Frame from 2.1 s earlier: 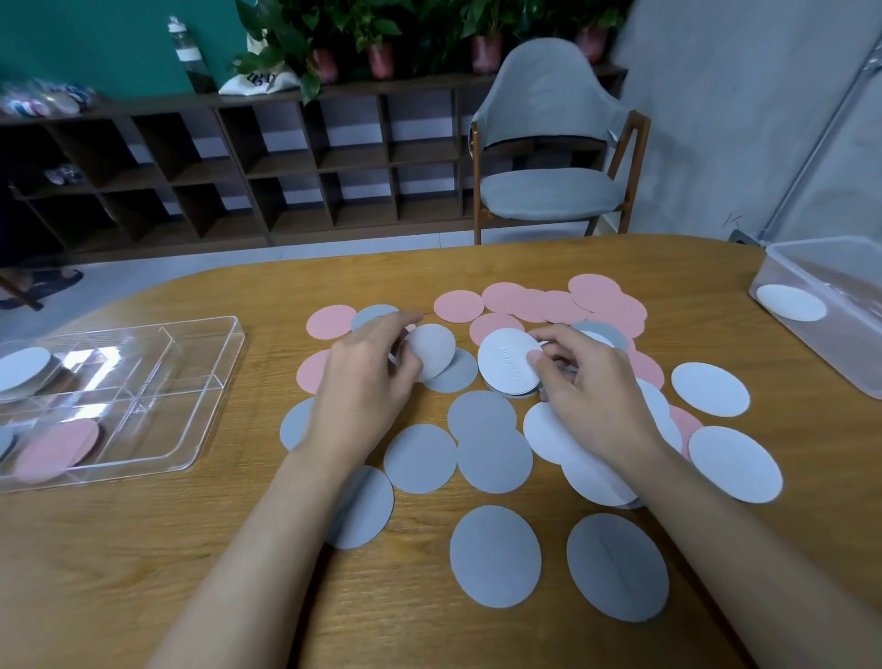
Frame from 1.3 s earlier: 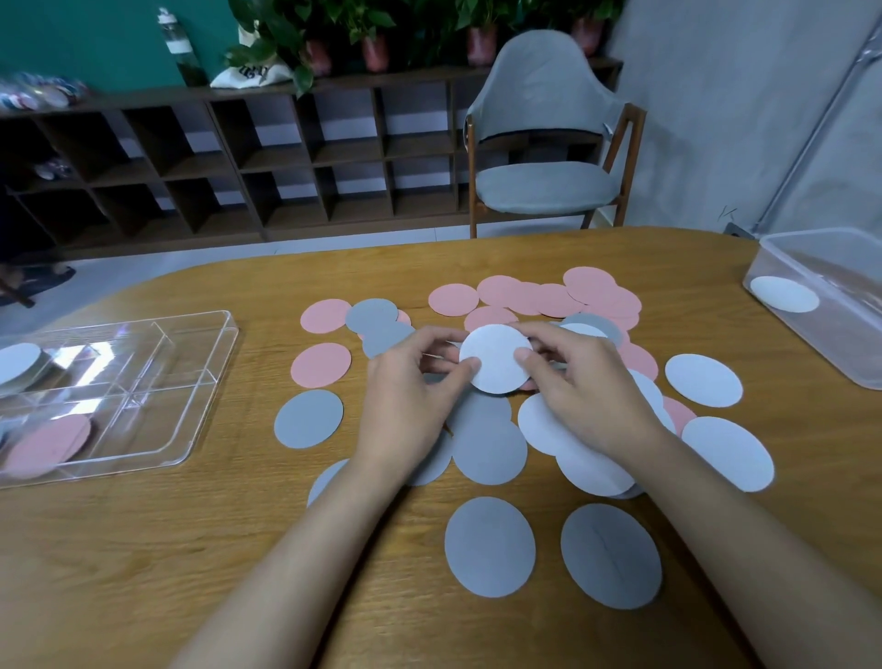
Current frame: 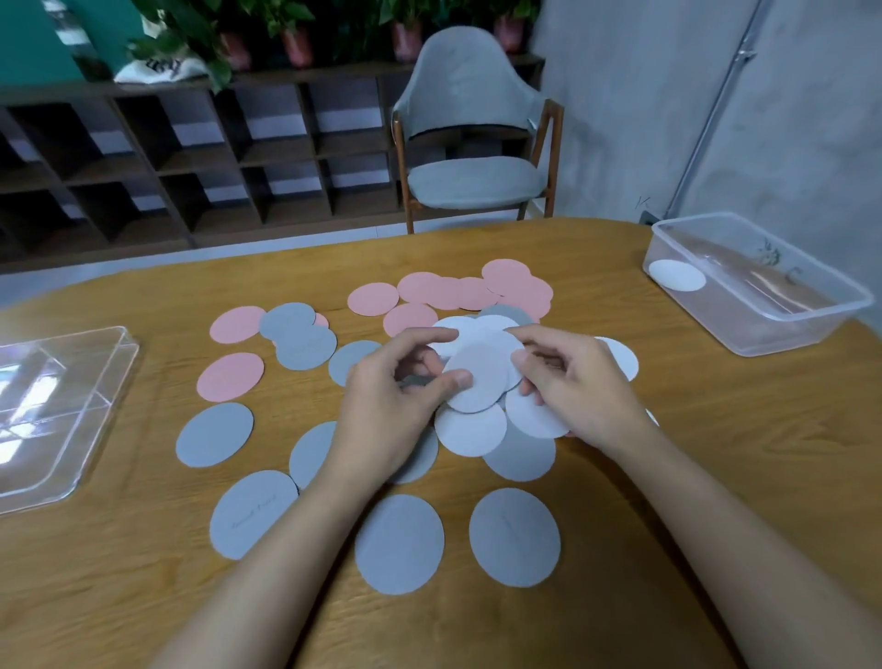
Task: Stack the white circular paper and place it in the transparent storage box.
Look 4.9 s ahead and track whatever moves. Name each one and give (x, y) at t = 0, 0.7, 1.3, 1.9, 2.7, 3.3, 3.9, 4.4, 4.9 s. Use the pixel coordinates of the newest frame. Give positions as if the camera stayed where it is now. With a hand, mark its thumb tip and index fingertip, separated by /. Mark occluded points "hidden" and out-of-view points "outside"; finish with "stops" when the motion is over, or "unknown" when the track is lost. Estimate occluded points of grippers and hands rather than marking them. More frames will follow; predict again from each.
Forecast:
stack of white paper circles: (496, 359) (499, 343) (491, 355) (485, 357) (530, 320) (490, 339) (533, 320) (516, 329) (503, 336)
white paper circle: (470, 426) (468, 429) (463, 389) hidden hidden hidden hidden hidden hidden
white paper circle: (455, 331) (455, 331) (455, 331) (455, 331) (472, 337) hidden hidden hidden hidden
white paper circle: (473, 369) (473, 369) (473, 369) (473, 369) (473, 369) (473, 369) (476, 367) (479, 344) hidden
left hand: (465, 376)/(457, 345) (480, 403)/(459, 360) (447, 382)/(439, 371) (461, 373)/(447, 358) (464, 347)/(454, 358) (464, 334)/(458, 329) (490, 379)/(468, 373) (457, 345)/(460, 338) (476, 341)/(457, 321)
right hand: (519, 351)/(501, 337) (527, 340)/(505, 317) (523, 342)/(498, 315) (513, 345)/(488, 326) (559, 315)/(540, 297) (526, 329)/(497, 310) (560, 315)/(544, 297) (546, 324)/(524, 299) (532, 329)/(509, 306)

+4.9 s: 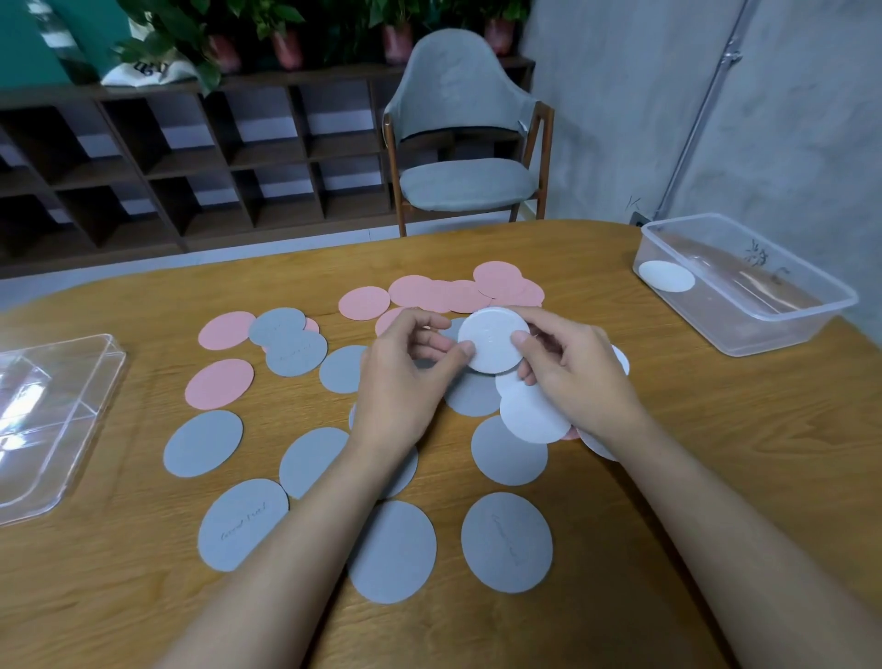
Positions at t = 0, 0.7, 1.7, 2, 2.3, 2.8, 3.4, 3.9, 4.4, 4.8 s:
stack of white paper circles: (493, 339) (529, 318) (486, 347) (489, 348) (515, 329) (529, 323) (491, 353) (541, 315) (523, 327) (490, 347)
white paper circle: (513, 381) (513, 381) (513, 381) (513, 381) (513, 381) (513, 381) (513, 381) (546, 396) (538, 374) hidden
left hand: (467, 344)/(448, 325) (479, 364)/(462, 367) (461, 345)/(456, 333) (465, 347)/(462, 334) (498, 361)/(479, 327) (525, 417)/(529, 358) (473, 344)/(467, 330) (552, 428)/(540, 377) (510, 368)/(502, 367) (467, 349)/(457, 327)
right hand: (523, 332)/(500, 310) (557, 316)/(541, 296) (510, 342)/(493, 309) (512, 341)/(498, 296) (541, 323)/(517, 299) (555, 319)/(538, 294) (528, 336)/(492, 317) (563, 312)/(549, 290) (551, 323)/(530, 296) (529, 337)/(499, 309)

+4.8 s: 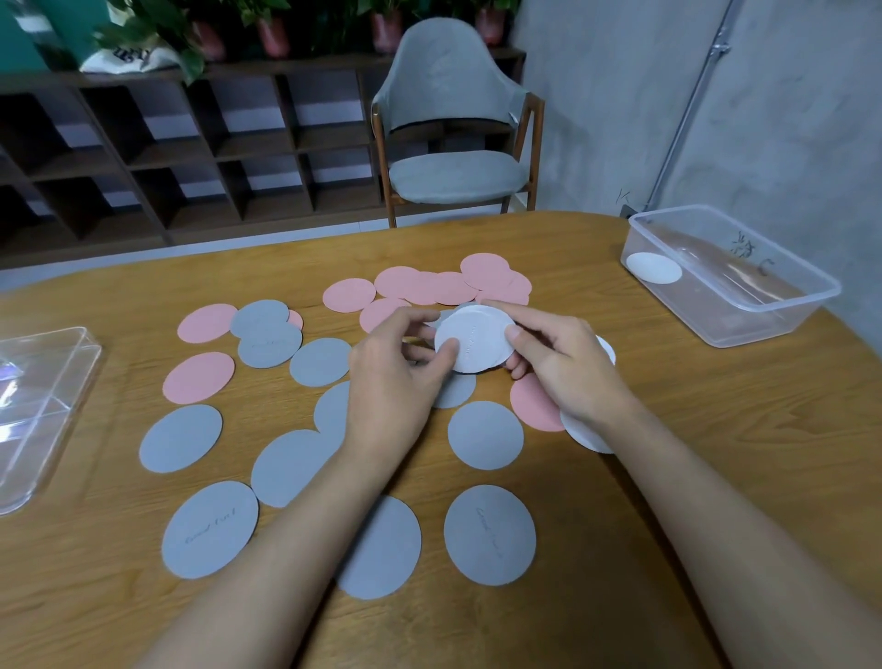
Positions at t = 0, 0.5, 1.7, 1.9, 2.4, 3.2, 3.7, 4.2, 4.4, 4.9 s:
stack of white paper circles: (475, 338) (476, 339) (598, 342) (593, 348) (570, 363) (641, 322) (619, 325) (573, 344) stops
white paper circle: (587, 429) (587, 429) (693, 393) (647, 377) hidden hidden hidden hidden hidden hidden
white paper circle: (604, 352) (604, 352) (604, 352) (612, 353) (631, 355) (652, 357) (682, 361) hidden hidden hidden
left hand: (452, 341)/(442, 318) (452, 340)/(438, 362) (600, 386)/(585, 400) (559, 360)/(559, 352) (555, 358)/(551, 334) (609, 375)/(587, 332) (580, 354)/(570, 357) (560, 342)/(555, 310) (563, 340)/(558, 308) (566, 352)/(560, 322)
right hand: (515, 328)/(484, 300) (501, 336)/(484, 296) (626, 345)/(616, 308) (620, 352)/(605, 314) (611, 355)/(592, 306) (661, 325)/(663, 296) (642, 329)/(639, 292) (621, 341)/(597, 298) (606, 351)/(606, 296) (607, 359)/(594, 334)

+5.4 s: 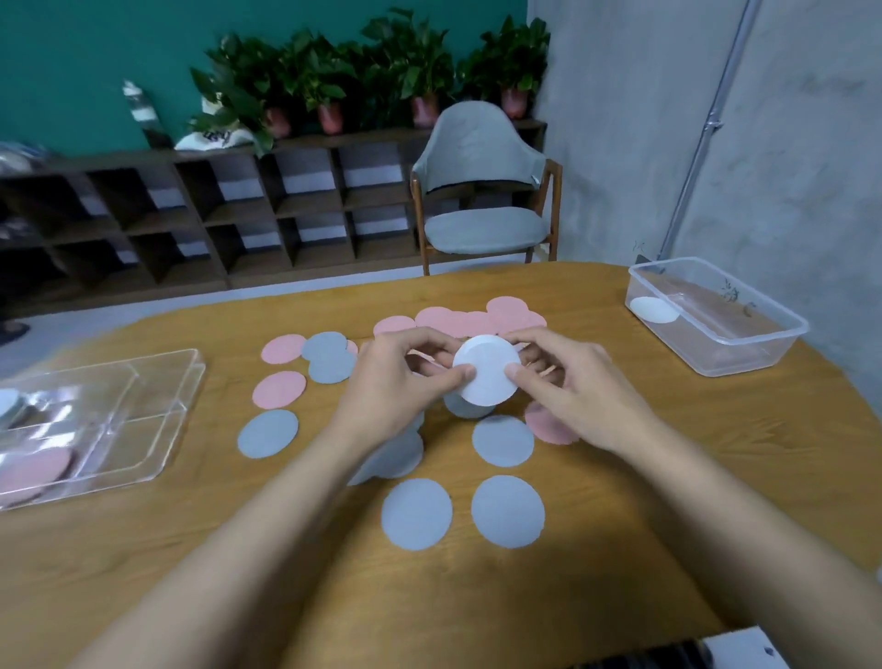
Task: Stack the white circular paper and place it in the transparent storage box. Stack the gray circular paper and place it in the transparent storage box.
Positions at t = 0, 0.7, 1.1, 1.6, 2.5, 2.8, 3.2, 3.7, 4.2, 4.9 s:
stack of white paper circles: (485, 370) (180, 388) (76, 388) (103, 388) (84, 392) (68, 400) stops
gray paper circle, growing into a stack: (267, 433) (267, 433) (267, 433) (267, 433) (267, 433) (267, 433) (269, 430) (289, 431) (347, 401) (345, 402)
left hand: (469, 370)/(462, 354) (101, 395)/(92, 384) outside (32, 382)/(28, 380) (48, 374)/(54, 379) (136, 374)/(143, 376) (268, 438)/(258, 408) (288, 443)/(289, 403) (316, 411)/(311, 388) (298, 473)/(290, 451)
right hand: (509, 370)/(500, 343) (152, 384)/(152, 366) (35, 375)/(44, 364) (65, 370)/(75, 361) (103, 362)/(105, 352) (194, 373)/(190, 359) (305, 404)/(293, 389) (338, 406)/(326, 390) (352, 390)/(353, 394) (350, 391)/(346, 397)

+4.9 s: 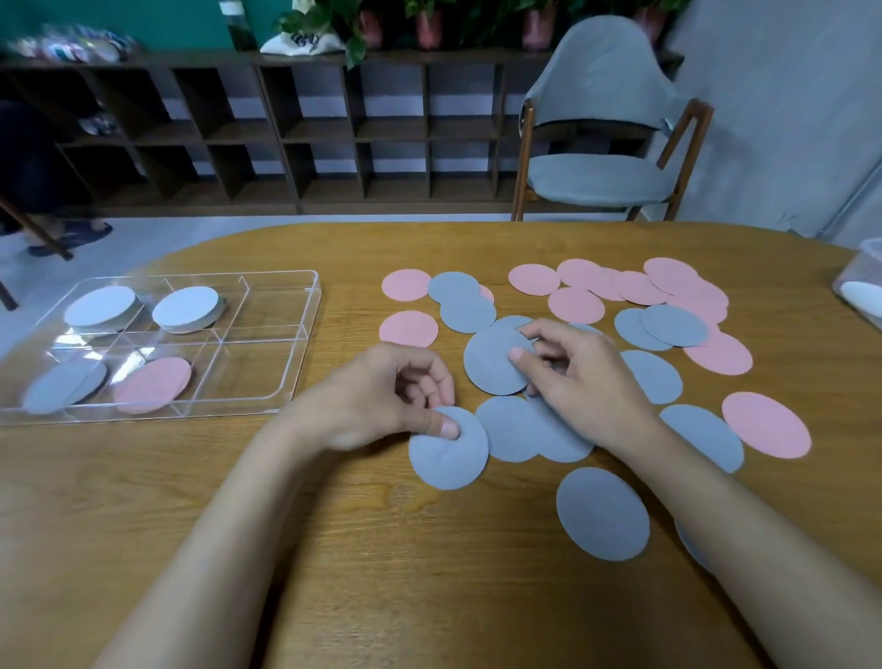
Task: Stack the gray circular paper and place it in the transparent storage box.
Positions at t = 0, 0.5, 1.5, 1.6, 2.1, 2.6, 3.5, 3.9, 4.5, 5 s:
gray paper circle, growing into a stack: (499, 360) (496, 369) (563, 353) (557, 357) (585, 347) (572, 353) (590, 337) (578, 345) (578, 352) (577, 354)
gray paper circle: (448, 447) (494, 364) hidden hidden hidden hidden hidden hidden hidden hidden
gray paper circle: (510, 428) (510, 428) (544, 363) (561, 356) hidden hidden hidden hidden hidden hidden
gray paper circle: (562, 436) (562, 436) (562, 436) (562, 436) (561, 434) (544, 379) hidden hidden hidden hidden
gray paper circle: hidden hidden (609, 399) (609, 399) (609, 399) (609, 399) (614, 380) (595, 364) hidden hidden
gray paper circle: (602, 513) (602, 513) (602, 513) (602, 513) (602, 513) (602, 513) (602, 513) (602, 513) (601, 513) (592, 465)
left hand: (455, 437)/(447, 410) (494, 367)/(473, 353) (537, 360)/(523, 332) (552, 356)/(537, 325) (577, 455)/(564, 392) (539, 372)/(527, 355) (581, 394)/(560, 388) (530, 361)/(532, 355) (620, 510)/(618, 444) (594, 454)/(584, 426)
right hand: (517, 348)/(513, 356) (517, 356)/(503, 350) (600, 344)/(576, 323) (604, 339)/(572, 327) (618, 338)/(596, 325) (608, 343)/(576, 326) (624, 330)/(607, 309) (616, 338)/(585, 318) (609, 343)/(591, 318) (608, 346)/(592, 323)

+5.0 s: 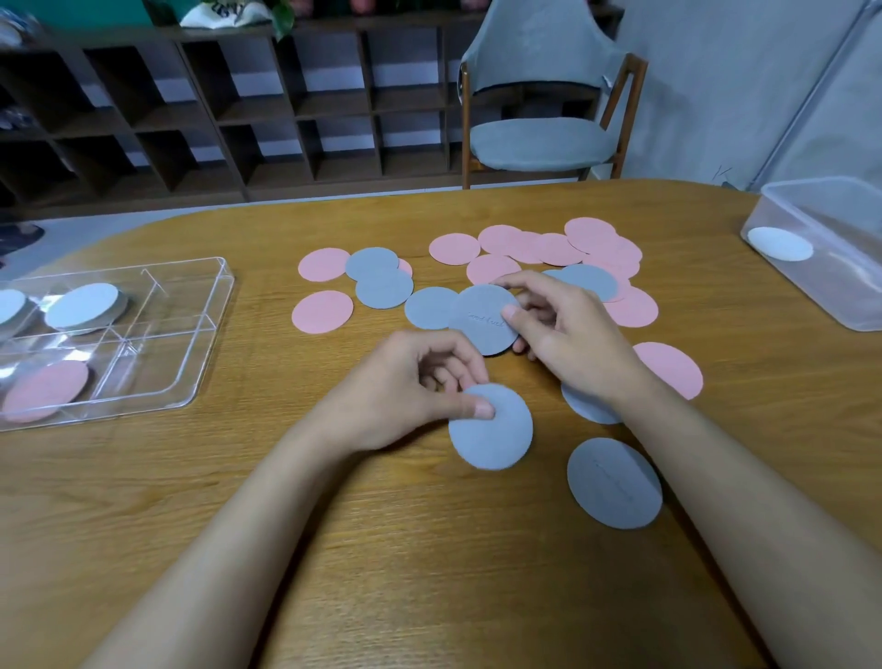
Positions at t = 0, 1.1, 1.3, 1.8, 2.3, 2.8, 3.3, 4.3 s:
gray paper circle, growing into a stack: (485, 320) (511, 327) (572, 320) (619, 314) (616, 312) (651, 292) (632, 307) (606, 324)
gray paper circle: (615, 483) (615, 483) (615, 483) (607, 470) (608, 324) hidden hidden hidden
gray paper circle: (591, 400) (591, 400) (591, 400) (591, 400) (591, 400) (606, 386) (606, 371) hidden
left hand: (491, 416)/(480, 390) (491, 350)/(468, 333) (554, 395)/(534, 377) (615, 489)/(626, 431) (589, 322)/(570, 299) (636, 394)/(615, 344) (634, 380)/(598, 373) (594, 327)/(568, 309)
right hand: (509, 308)/(494, 287) (530, 322)/(519, 310) (590, 318)/(581, 303) (642, 315)/(628, 301) (646, 311)/(613, 282) (685, 285)/(660, 254) (668, 298)/(642, 266) (635, 315)/(614, 286)

